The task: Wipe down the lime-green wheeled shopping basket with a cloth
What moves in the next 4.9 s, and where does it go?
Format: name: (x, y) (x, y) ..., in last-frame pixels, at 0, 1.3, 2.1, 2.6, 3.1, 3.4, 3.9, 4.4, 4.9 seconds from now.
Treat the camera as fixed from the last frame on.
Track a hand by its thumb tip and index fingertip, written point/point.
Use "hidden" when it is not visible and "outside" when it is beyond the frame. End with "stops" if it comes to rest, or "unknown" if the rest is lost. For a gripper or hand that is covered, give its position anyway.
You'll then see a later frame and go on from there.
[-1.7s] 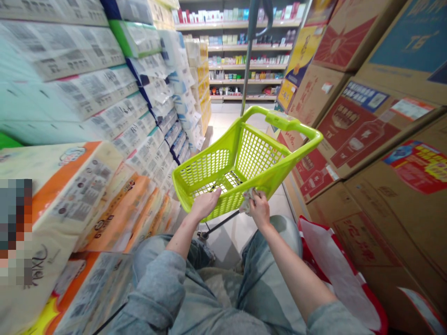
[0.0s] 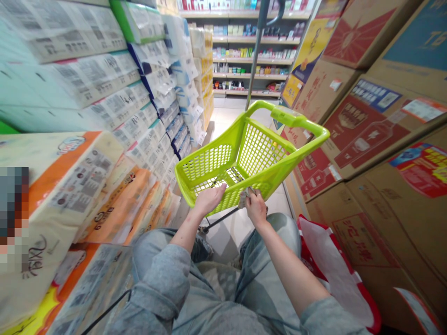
grey-white cleaning cloth: (244, 197) (243, 203) (239, 208) (240, 201) (238, 196) (238, 204) (237, 200) (230, 207) (235, 201)
left hand: (225, 185)/(222, 195) (213, 192)/(210, 198) (216, 192)/(212, 199) (220, 191)/(215, 197) (223, 190)/(217, 195) (222, 190)/(217, 195) (224, 190)/(218, 195) stops
right hand: (249, 197)/(246, 187) (246, 202)/(242, 194) (243, 208)/(240, 200) (244, 204)/(242, 194) (243, 197)/(239, 190) (242, 204)/(238, 200) (241, 202)/(236, 195) (235, 202)/(230, 197) (240, 198)/(234, 193)

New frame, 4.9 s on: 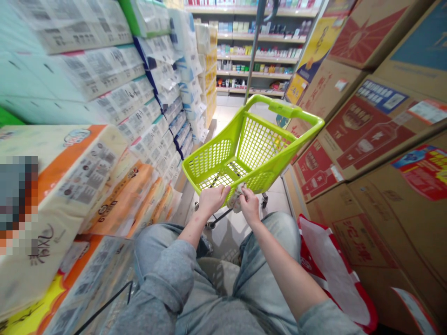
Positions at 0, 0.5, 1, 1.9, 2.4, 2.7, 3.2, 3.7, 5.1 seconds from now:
grey-white cleaning cloth: (237, 198) (237, 201) (239, 207) (233, 208) (233, 199) (231, 202) (237, 198) (225, 201) (257, 177)
left hand: (229, 188)/(222, 194) (233, 189)/(225, 194) (234, 189)/(226, 194) (232, 188)/(224, 193) (222, 180)/(229, 183) (223, 182)/(231, 186) (219, 180)/(224, 186) (220, 187)/(216, 196) (228, 192)/(224, 202)
right hand: (242, 196)/(236, 191) (243, 199)/(238, 190) (246, 199)/(243, 195) (236, 202)/(234, 195) (236, 200)/(234, 190) (233, 203)/(231, 193) (242, 195)/(237, 188) (228, 202)/(221, 195) (259, 173)/(256, 169)

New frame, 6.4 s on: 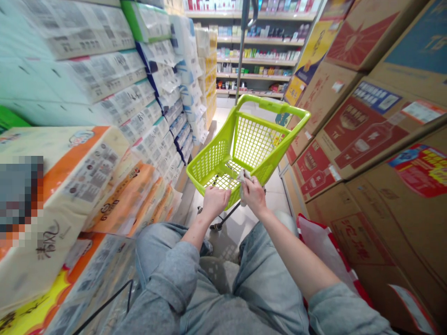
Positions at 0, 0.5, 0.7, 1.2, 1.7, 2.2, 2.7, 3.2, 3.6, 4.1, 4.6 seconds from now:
grey-white cleaning cloth: (243, 183) (236, 192) (229, 194) (251, 180) (247, 189) (243, 195) (254, 180) (256, 174) (255, 166) (254, 185) (253, 194)
left hand: (231, 191)/(226, 199) (221, 184)/(219, 188) (221, 187)/(218, 191) (224, 189)/(221, 193) (224, 190)/(221, 194) (228, 190)/(223, 196) (228, 192)/(224, 197) (237, 195)/(233, 201) (237, 191)/(229, 196) (231, 188)/(223, 197) (231, 188)/(222, 197)
right hand: (243, 183)/(240, 180) (236, 191)/(232, 186) (231, 199)/(226, 193) (251, 180)/(248, 178) (249, 183)/(245, 180) (245, 189)/(243, 185) (255, 172)/(253, 174) (256, 166)/(255, 169) (255, 162)/(254, 165) (249, 191)/(254, 181) (253, 192)/(253, 192)

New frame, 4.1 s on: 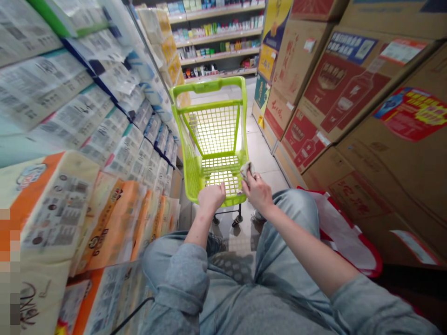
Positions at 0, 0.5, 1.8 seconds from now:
grey-white cleaning cloth: (247, 173) (248, 182) (248, 196)
right hand: (244, 180)/(246, 170) (247, 181)/(247, 181) (252, 197)/(250, 191)

